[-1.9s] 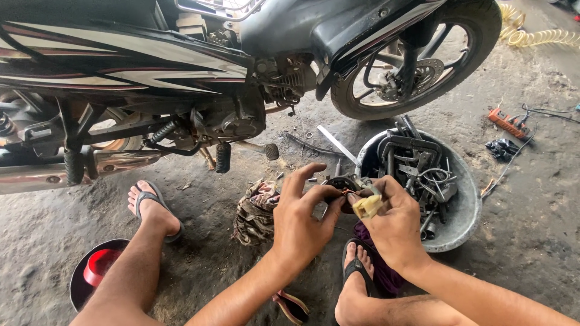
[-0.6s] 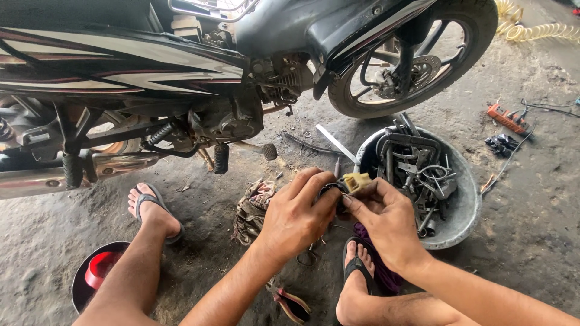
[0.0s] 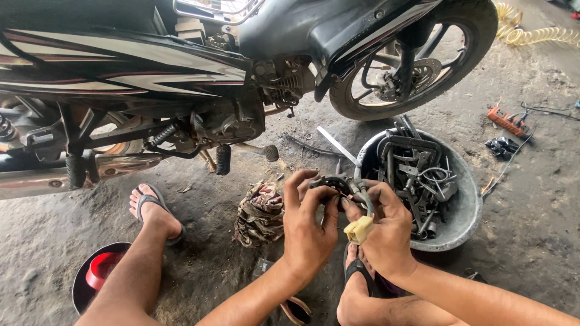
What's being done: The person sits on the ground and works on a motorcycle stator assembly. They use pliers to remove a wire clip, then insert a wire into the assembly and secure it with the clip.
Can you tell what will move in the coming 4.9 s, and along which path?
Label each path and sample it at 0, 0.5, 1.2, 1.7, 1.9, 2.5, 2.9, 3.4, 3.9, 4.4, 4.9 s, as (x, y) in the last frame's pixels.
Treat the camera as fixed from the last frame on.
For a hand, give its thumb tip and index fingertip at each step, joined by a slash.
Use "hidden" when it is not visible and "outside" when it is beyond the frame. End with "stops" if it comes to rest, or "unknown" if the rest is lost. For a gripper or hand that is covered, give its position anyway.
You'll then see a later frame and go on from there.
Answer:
round metal stator assembly with cable and cream connector: (337, 187) (337, 188) (339, 178) (341, 177) (342, 176) (338, 185) (336, 185) (339, 180) (340, 187) stops
left hand: (334, 201)/(333, 193) (335, 201)/(333, 189) (337, 191)/(333, 185) (349, 188)/(352, 187) (343, 187)/(344, 186) (331, 198)/(331, 189) (337, 198)/(334, 190) (339, 195)/(343, 198) (339, 202)/(339, 188) (340, 205)/(336, 193) (338, 206)/(332, 194)
right hand: (346, 207)/(356, 200) (349, 205)/(356, 175) (349, 199)/(359, 174) (342, 190)/(350, 171) (348, 192)/(355, 171) (353, 201)/(357, 176) (353, 202)/(356, 178) (351, 196)/(355, 176) (356, 202)/(356, 182) (356, 207)/(360, 184) (356, 209)/(359, 185)

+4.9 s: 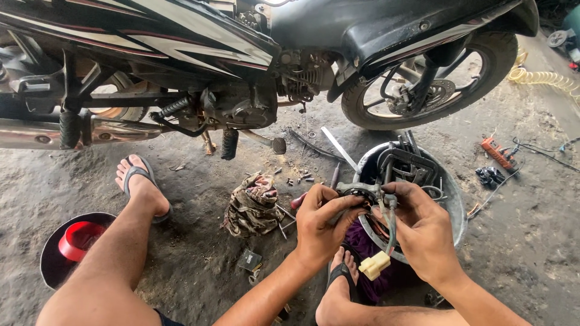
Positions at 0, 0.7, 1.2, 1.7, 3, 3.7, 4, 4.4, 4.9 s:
round metal stator assembly with cable and cream connector: (362, 192) (361, 194) (362, 196) (362, 198) (355, 199) (359, 215) (361, 224) (364, 221) (366, 220)
left hand: (360, 210)/(358, 198) (359, 210)/(359, 203) (357, 209)/(359, 203) (356, 210)/(359, 202) (346, 204)/(348, 197) (352, 213)/(353, 208) (354, 220)/(354, 219) (360, 218)/(357, 215) (357, 219)/(359, 216)
right hand: (376, 216)/(382, 192) (378, 214)/(379, 194) (377, 215)/(382, 194) (384, 215)/(382, 194) (376, 216)/(383, 204) (377, 218)/(375, 203) (389, 229)/(373, 209) (382, 220)/(371, 206) (381, 224)/(374, 201)

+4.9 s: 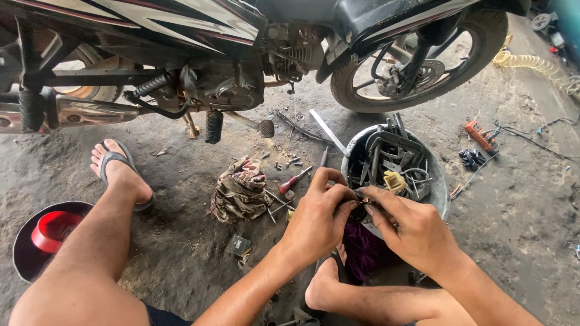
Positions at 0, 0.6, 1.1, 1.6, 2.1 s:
left hand: (351, 206)/(352, 203) (344, 216)/(354, 206) (354, 216)/(356, 204) stops
right hand: (374, 211)/(367, 188) (377, 217)/(369, 200) (376, 214)/(372, 198) (375, 214)/(371, 198) (377, 214)/(371, 193)

